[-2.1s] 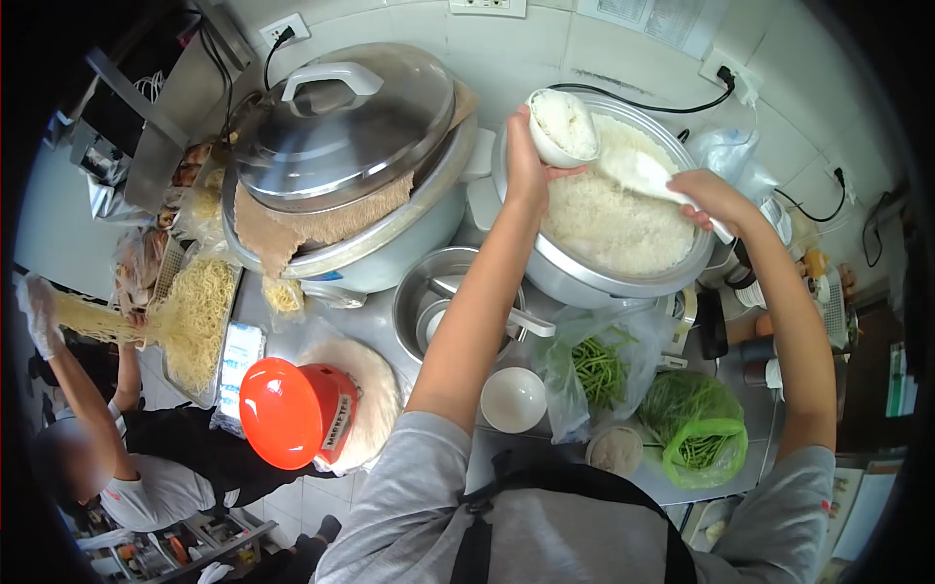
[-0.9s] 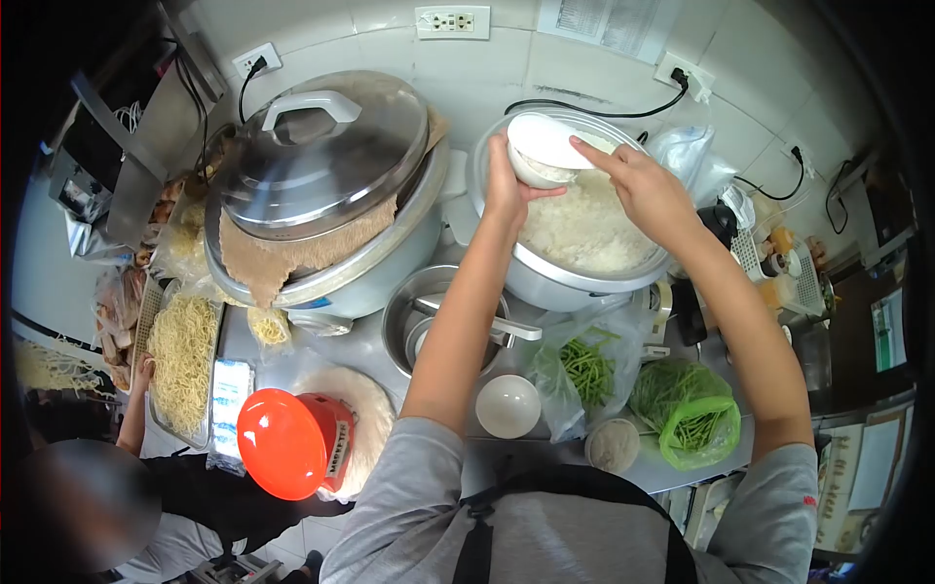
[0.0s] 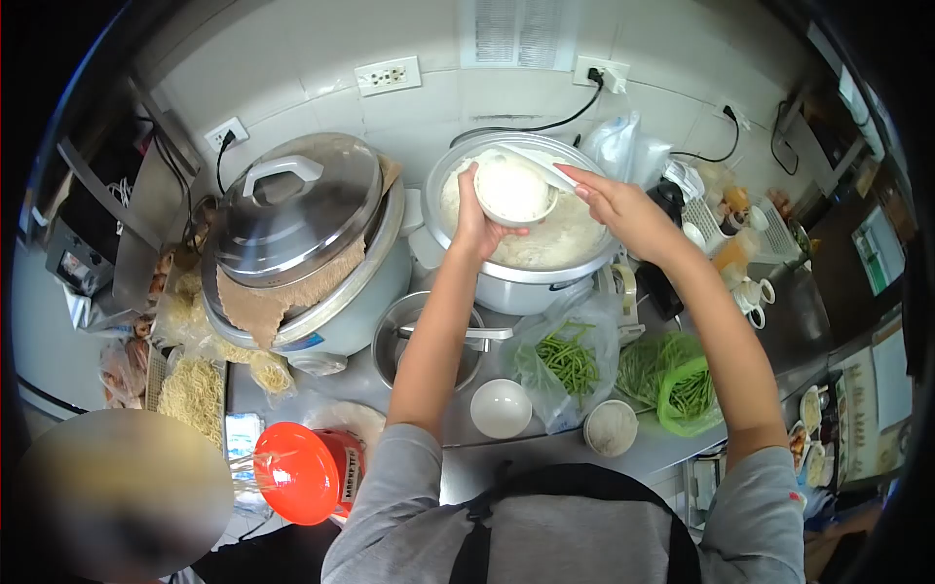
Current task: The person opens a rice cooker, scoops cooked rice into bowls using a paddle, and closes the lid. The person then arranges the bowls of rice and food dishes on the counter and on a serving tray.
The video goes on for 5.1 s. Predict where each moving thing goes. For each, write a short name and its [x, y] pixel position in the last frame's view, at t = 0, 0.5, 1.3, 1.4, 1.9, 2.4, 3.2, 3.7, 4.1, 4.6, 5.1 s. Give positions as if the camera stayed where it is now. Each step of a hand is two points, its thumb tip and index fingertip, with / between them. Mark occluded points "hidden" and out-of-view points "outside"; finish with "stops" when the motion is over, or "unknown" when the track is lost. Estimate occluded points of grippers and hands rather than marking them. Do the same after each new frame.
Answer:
white bowl of rice: [514, 190] [620, 293] [610, 425] stops
white bowl of rice: [611, 426] [611, 426] [737, 405] [737, 396] [746, 391] stops
white bowl: [501, 409] [501, 409] [501, 409] [501, 409] [501, 409] [484, 435] [487, 168] [468, 168] [465, 169] [466, 167] [458, 170]
white plastic rice paddle: [546, 169] [775, 309] [764, 416] [763, 406] [821, 368] [643, 196] [590, 224] [600, 216] [590, 188] [604, 235] [562, 157]
left hand: [474, 162]/[523, 171] [651, 261]/[689, 284] [743, 380]/[747, 382] [742, 373]/[741, 374] [567, 440]/[562, 441] [465, 444]/[458, 426] [479, 183]/[463, 167] [465, 185]/[436, 172] stops
right hand: [579, 191]/[562, 169] [784, 341]/[763, 324] [755, 425]/[748, 418] [753, 415]/[746, 410] [813, 372]/[810, 361] [666, 209]/[659, 197] [607, 222]/[617, 221] [602, 212]/[613, 222] [596, 176]/[617, 179] [607, 228]/[624, 238] [574, 154]/[579, 153]

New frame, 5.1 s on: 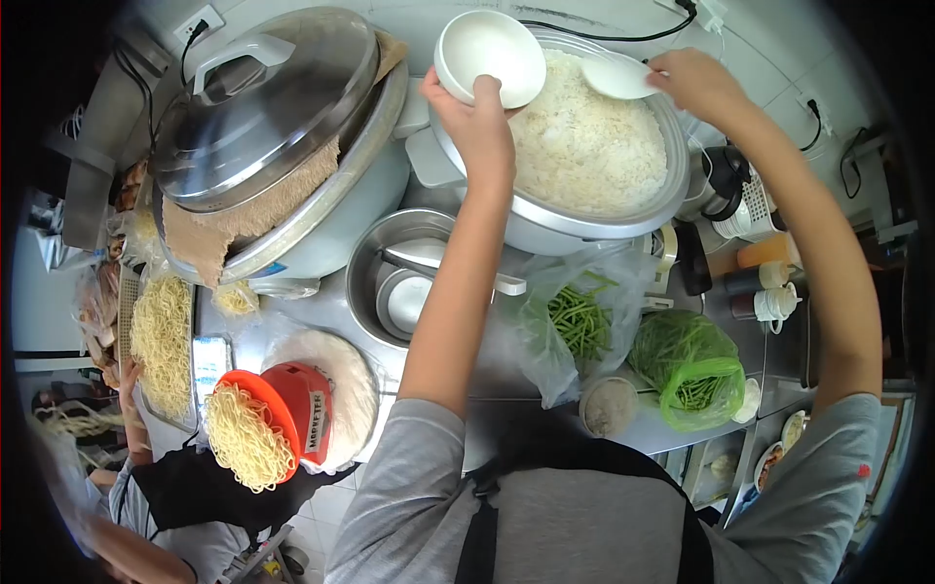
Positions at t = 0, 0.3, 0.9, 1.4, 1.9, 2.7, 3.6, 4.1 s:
white bowl: [489, 60] [506, 58] [510, 55] [499, 59] [492, 62] [489, 64] [502, 68] [500, 62]
white plastic rice paddle: [634, 79] [654, 126] [629, 150] [620, 177] [618, 173] [616, 196] [632, 146] [576, 180]
left hand: [490, 80]/[451, 62] [461, 62]/[477, 52] [458, 62]/[491, 49] [452, 57]/[471, 52] [467, 54]/[443, 45] [467, 58]/[446, 48] [484, 52]/[463, 43] [495, 54]/[463, 40]
right hand: [651, 80]/[656, 81] [680, 133]/[681, 132] [646, 163]/[656, 164] [651, 197]/[651, 184] [642, 177]/[643, 181] [655, 195]/[636, 181] [659, 157]/[651, 145] [612, 198]/[598, 184]

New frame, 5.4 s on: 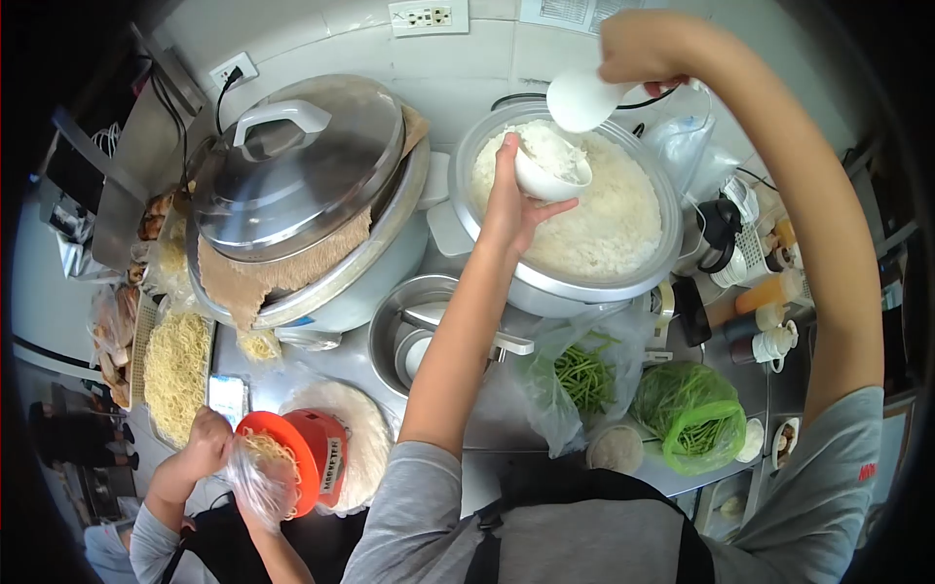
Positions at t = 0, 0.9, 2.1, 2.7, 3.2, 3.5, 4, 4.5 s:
white bowl: [548, 161] [553, 174] [532, 155] [523, 154] stops
white plastic rice paddle: [596, 92] [590, 162] [610, 155] [616, 168] [607, 195] [599, 213] [599, 260] [635, 190]
left hand: [513, 134]/[542, 143] [510, 135]/[550, 145] [487, 137]/[530, 135] [472, 141]/[514, 133] [467, 140]/[514, 130] [473, 138]/[513, 130] [478, 135]/[512, 131] [485, 137]/[501, 130]
right hand: [620, 77]/[647, 88] [620, 170]/[607, 155] [644, 169]/[643, 172] [637, 181]/[643, 183] [625, 206]/[632, 209] [625, 222]/[629, 220] [626, 263]/[631, 260] [644, 189]/[651, 206]

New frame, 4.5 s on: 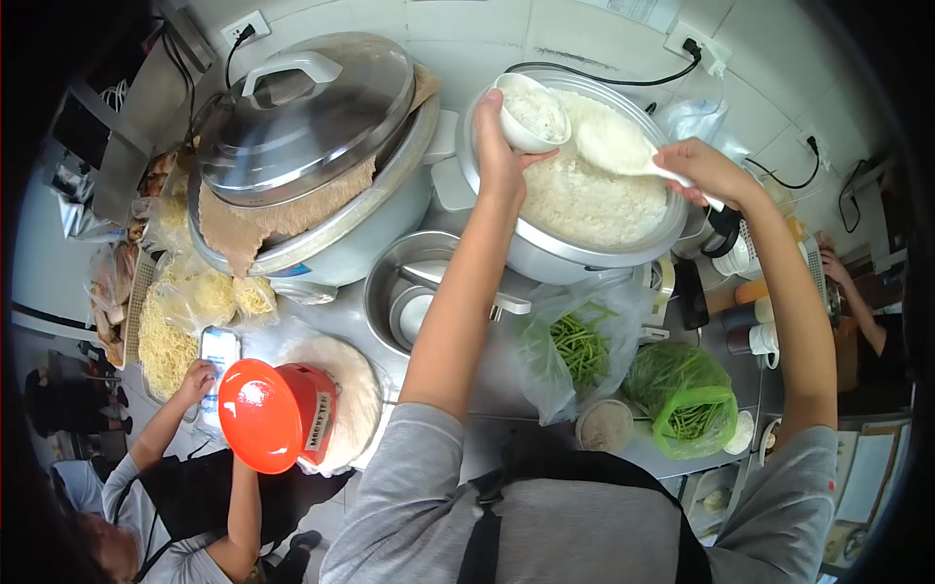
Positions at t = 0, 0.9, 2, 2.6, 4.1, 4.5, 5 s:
white bowl: [532, 114] [553, 121] [568, 133] [575, 148] [468, 237] [330, 476] [339, 504]
white plastic rice paddle: [643, 159] [637, 124] [641, 105] [601, 143] [647, 147] [461, 283] [464, 281]
steel rice cooker lid: [305, 120] [305, 120] [305, 120] [305, 120] [305, 120] [305, 120] [329, 107]
left hand: [495, 92]/[512, 90] [504, 89]/[546, 97] [516, 89]/[570, 110] [534, 95]/[581, 115] [392, 195]/[475, 183] [300, 459]/[329, 423] [310, 499]/[337, 461]
right hand: [652, 159]/[657, 177] [656, 162]/[654, 126] [672, 143]/[658, 122] [662, 182]/[636, 141] [717, 232]/[672, 178] [419, 278]/[451, 268] [341, 44]/[302, 23]

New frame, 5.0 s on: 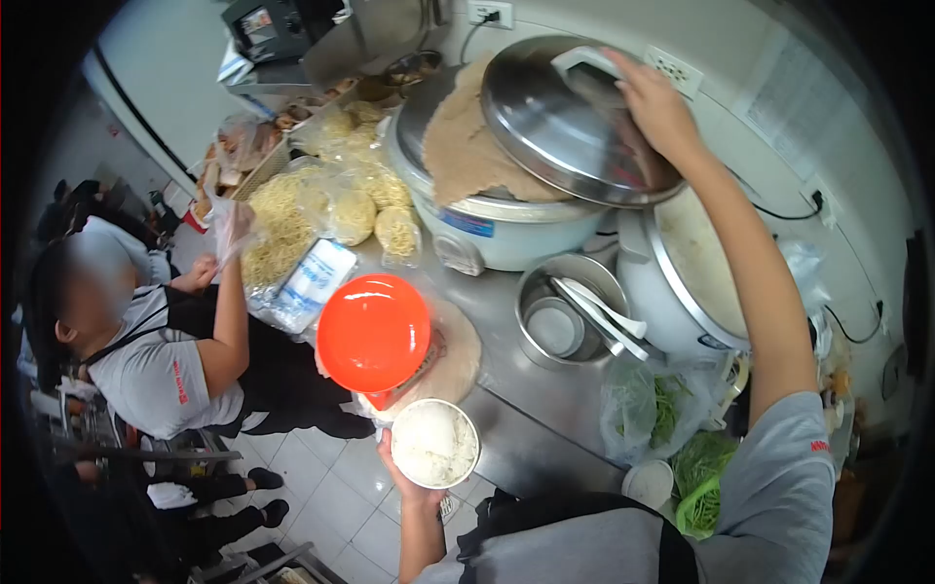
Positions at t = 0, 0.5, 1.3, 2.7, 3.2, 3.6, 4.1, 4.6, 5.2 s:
white bowl: [434, 442] [528, 411] [637, 480] [767, 515] stops
steel rice cooker lid: [583, 121] [713, 244] [730, 251] stops
left hand: [378, 432]/[426, 409] [479, 376]/[540, 358] [660, 443]/[661, 453] [790, 499]/[779, 501] [773, 496]/[767, 488] [779, 564]/[778, 565] outside outside [773, 568]/[780, 564]
right hand: [627, 87]/[609, 53] [753, 237]/[752, 206] [680, 558]/[752, 488] [758, 538]/[794, 512] [758, 542]/[781, 526] outside outside outside outside

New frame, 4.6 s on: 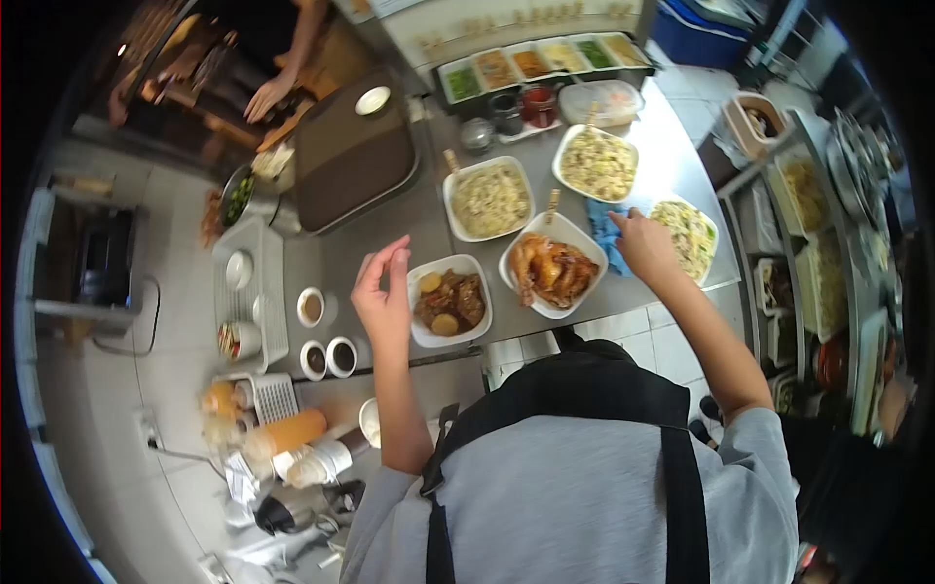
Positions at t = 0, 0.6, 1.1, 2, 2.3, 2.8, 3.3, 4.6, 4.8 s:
white bowl of rice: outside outside outside outside outside outside [463, 577] [271, 273] [294, 206]
white bowl: [373, 422] [373, 422] [373, 422] [373, 422] [373, 422] [373, 422] [373, 422] [326, 186] [325, 184]
white dish of roast chicken: [554, 267] [554, 267] [554, 267] [508, 194] [372, 163] [334, 153] [317, 138] stops
left hand: [400, 254]/[404, 243] [417, 237]/[405, 221] [411, 210]/[390, 188] [414, 236]/[386, 214] [411, 349]/[381, 330] [468, 515]/[446, 518] [472, 566]/outside [307, 281]/[252, 258] [322, 218]/[282, 188]
right hand: [624, 240]/[618, 223] [619, 235]/[620, 225] [572, 249]/[571, 240] [552, 204]/[541, 203] [398, 169]/[392, 170] [348, 161]/[347, 166] [406, 424]/[339, 433] [344, 198]/[301, 168] [343, 196]/[303, 163]

